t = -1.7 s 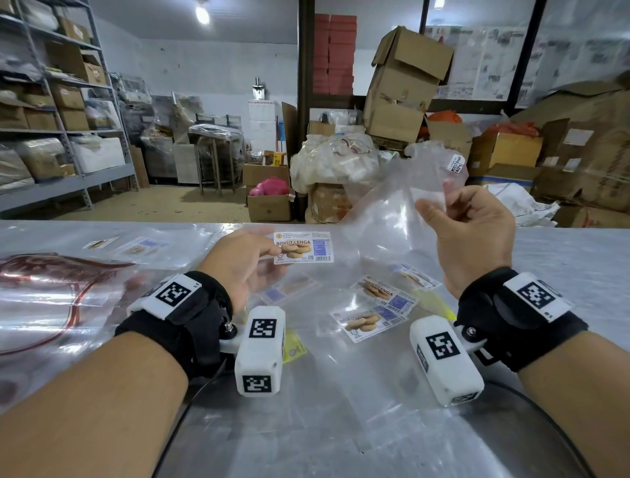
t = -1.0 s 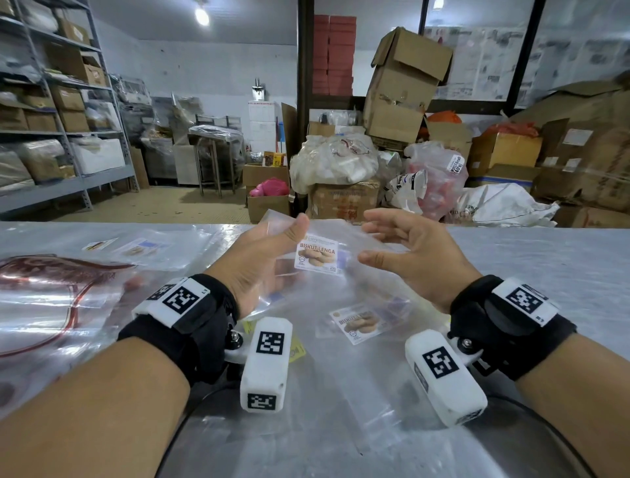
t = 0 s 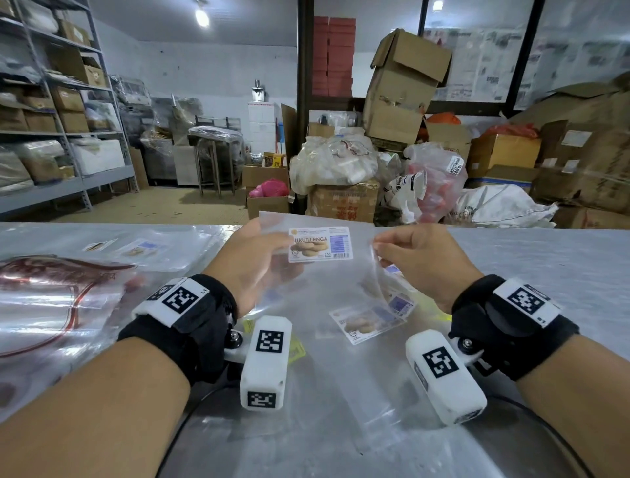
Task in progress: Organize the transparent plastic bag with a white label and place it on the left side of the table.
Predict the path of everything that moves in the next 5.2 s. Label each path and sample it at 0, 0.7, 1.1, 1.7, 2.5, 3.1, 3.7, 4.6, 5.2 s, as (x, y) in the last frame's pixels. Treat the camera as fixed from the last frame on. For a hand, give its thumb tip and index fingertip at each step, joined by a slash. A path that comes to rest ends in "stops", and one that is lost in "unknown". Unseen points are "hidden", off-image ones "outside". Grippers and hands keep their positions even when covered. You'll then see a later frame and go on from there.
stack of clear bags with white labels: (317, 281) (293, 285) (312, 289) (308, 293) (305, 291) (316, 291) (307, 291) stops
clear bag with white label: (384, 307) (380, 245) (344, 225) (314, 300) hidden hidden hidden hidden hidden
clear bag with white label: hidden hidden hidden hidden (395, 208) (361, 255) (307, 291) hidden hidden
clear bag with white label: hidden hidden hidden hidden hidden hidden hidden (364, 267) (346, 261)
left hand: (287, 238)/(286, 223) (258, 253)/(240, 228) (285, 254)/(280, 229) (268, 259)/(271, 247) (260, 261)/(262, 249) (282, 245)/(283, 240) (273, 244)/(251, 230) (266, 252)/(257, 239) (272, 248)/(263, 231)
right hand: (374, 244)/(369, 248) (391, 239)/(399, 234) (374, 230)/(370, 203) (378, 266)/(392, 249) (445, 213)/(440, 203) (413, 222)/(407, 217) (371, 279)/(381, 264) (395, 259)/(399, 263) (390, 226)/(379, 237)

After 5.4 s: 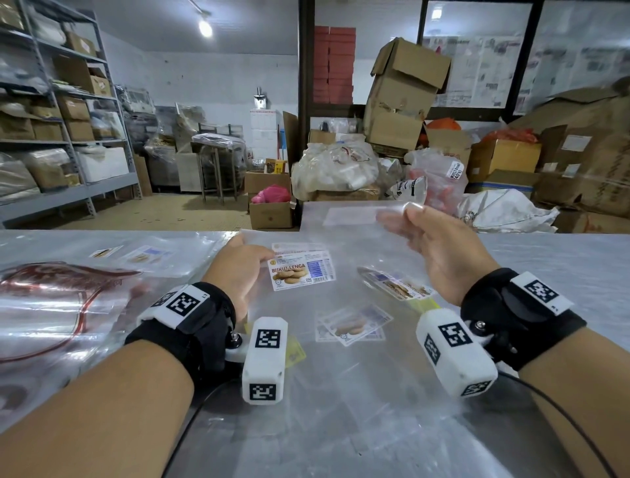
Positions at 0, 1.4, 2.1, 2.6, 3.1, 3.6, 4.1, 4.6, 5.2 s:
stack of clear bags with white labels: (305, 298) (300, 294) (303, 298) (306, 300) (319, 304) (308, 293) (307, 299) (314, 304) (314, 306)
clear bag with white label: hidden (378, 286) (396, 206) (400, 196) (339, 270) hidden hidden hidden hidden
clear bag with white label: hidden hidden (405, 287) (405, 287) (399, 273) (392, 259) (386, 245) (341, 235) (358, 205)
left hand: (271, 254)/(259, 237) (266, 254)/(256, 248) (267, 262)/(262, 255) (271, 260)/(269, 254) (276, 223)/(290, 241) (282, 258)/(269, 243) (267, 263)/(263, 249) (276, 267)/(279, 246) (278, 267)/(277, 250)
right hand: (406, 212)/(387, 220) (364, 285)/(384, 287) (440, 194)/(424, 191) (456, 189)/(424, 192) (366, 250)/(354, 239) (373, 260)/(378, 253) (402, 242)/(408, 252) (388, 226)/(369, 224) (416, 203)/(406, 216)

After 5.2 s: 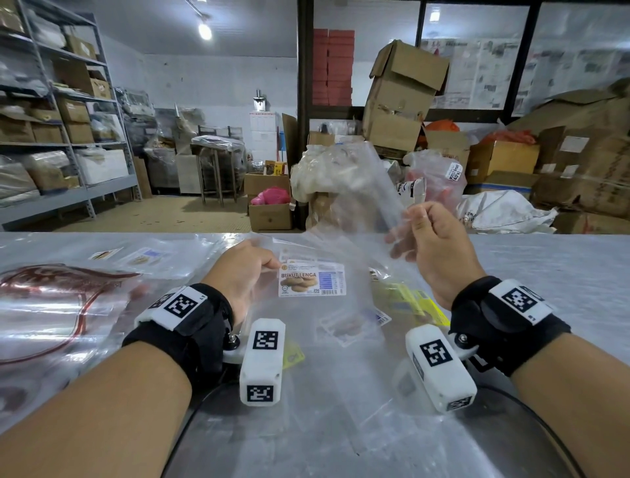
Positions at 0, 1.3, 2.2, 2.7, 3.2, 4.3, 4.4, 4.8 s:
stack of clear bags with white labels: (313, 307) (303, 288) (305, 295) (313, 300) (304, 292) (305, 300) stops
clear bag with white label: (355, 333) (355, 333) (399, 250) (336, 280) (304, 292) hidden hidden hidden
clear bag with white label: hidden hidden hidden hidden (375, 282) (451, 216) (400, 216) (331, 290)
left hand: (277, 269)/(276, 252) (271, 253)/(239, 230) (263, 261)/(258, 246) (274, 259)/(273, 244) (273, 251)/(241, 238) (261, 259)/(260, 245) (266, 262)/(261, 243) (271, 264)/(270, 258)
right hand: (414, 205)/(404, 218) (359, 303)/(366, 278) (448, 210)/(448, 204) (380, 247)/(379, 248) (363, 289)/(368, 271) (449, 203)/(441, 198) (441, 207)/(428, 202) (378, 249)/(378, 256)

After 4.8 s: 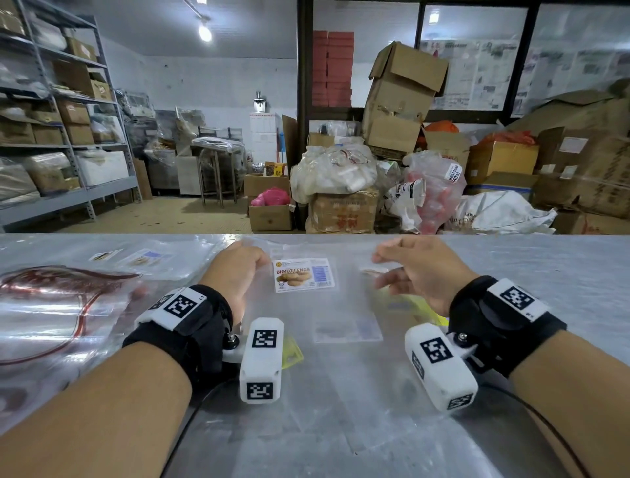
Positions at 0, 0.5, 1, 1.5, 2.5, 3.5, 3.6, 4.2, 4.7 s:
stack of clear bags with white labels: (307, 303) (302, 296) (302, 292) (316, 307) (274, 234) (306, 309) (307, 311) (306, 297) (310, 224)
clear bag with white label: hidden (373, 284) (408, 201) (324, 295) hidden hidden hidden hidden hidden
clear bag with white label: (348, 331) (348, 331) (348, 331) (348, 331) (348, 331) (349, 234) (329, 259) (306, 287) hidden
left hand: (271, 264)/(269, 259) (263, 256)/(251, 250) (261, 252)/(252, 243) (282, 236)/(289, 250) (224, 207)/(211, 214) (277, 266)/(277, 254) (278, 244)/(286, 257) (284, 264)/(279, 249) (271, 219)/(262, 213)
right hand: (377, 250)/(377, 257) (371, 294)/(381, 289) (452, 202)/(437, 214) (362, 248)/(348, 242) (354, 311)/(360, 292) (391, 217)/(376, 214) (369, 245)/(357, 230) (368, 239)/(370, 218) (344, 237)/(334, 227)

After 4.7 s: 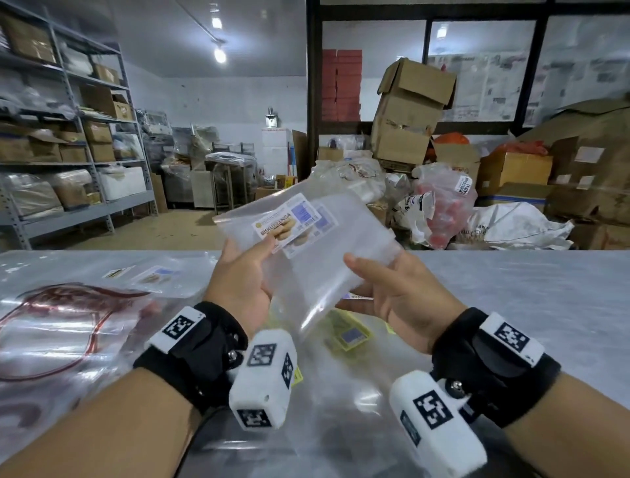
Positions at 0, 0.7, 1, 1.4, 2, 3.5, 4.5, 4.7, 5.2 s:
stack of clear bags with white labels: (310, 246) (320, 265) (317, 257) (322, 261) (298, 223) (167, 271) stops
left hand: (274, 240)/(267, 233) (253, 244)/(262, 244) (239, 248)/(238, 250) (225, 226)/(247, 233) (202, 211)/(190, 198) (314, 268)/(278, 271) (297, 254)/(292, 266) (302, 268)/(282, 254) (287, 281)/(271, 242)
right hand: (342, 261)/(334, 248) (362, 283)/(361, 277) (373, 281)/(376, 275) (402, 280)/(404, 276) (356, 227)/(356, 227) (338, 270)/(348, 265) (335, 285)/(346, 275) (338, 279)/(348, 271) (346, 264)/(358, 248)

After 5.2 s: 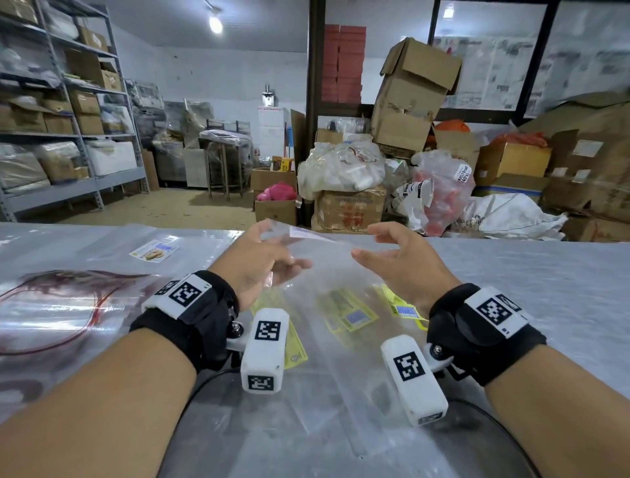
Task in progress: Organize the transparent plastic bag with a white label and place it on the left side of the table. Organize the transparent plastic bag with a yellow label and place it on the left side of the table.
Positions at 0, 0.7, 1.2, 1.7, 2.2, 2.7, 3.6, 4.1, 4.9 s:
clear bags with white labels: (320, 276) (313, 266) (204, 201) (126, 240) (160, 249) stops
clear bag with yellow label: (352, 312) (352, 312) (352, 312) (352, 312) (352, 312) (352, 312) (350, 289) (360, 253) (311, 278)
left hand: (293, 261)/(276, 222) (289, 243)/(275, 208) (168, 189)/(142, 152) (36, 223)/(38, 222) (49, 221)/outside (284, 274)/(257, 258) (284, 288)/(272, 264) (253, 282)/(262, 247) (262, 214)/(247, 207)
right hand: (354, 246)/(365, 231) (361, 244)/(355, 231) (258, 191)/(262, 190) (206, 232)/(198, 233) (212, 224)/(227, 221) (341, 242)/(349, 246) (367, 285)/(370, 290) (381, 240)/(377, 239) (331, 283)/(323, 261)

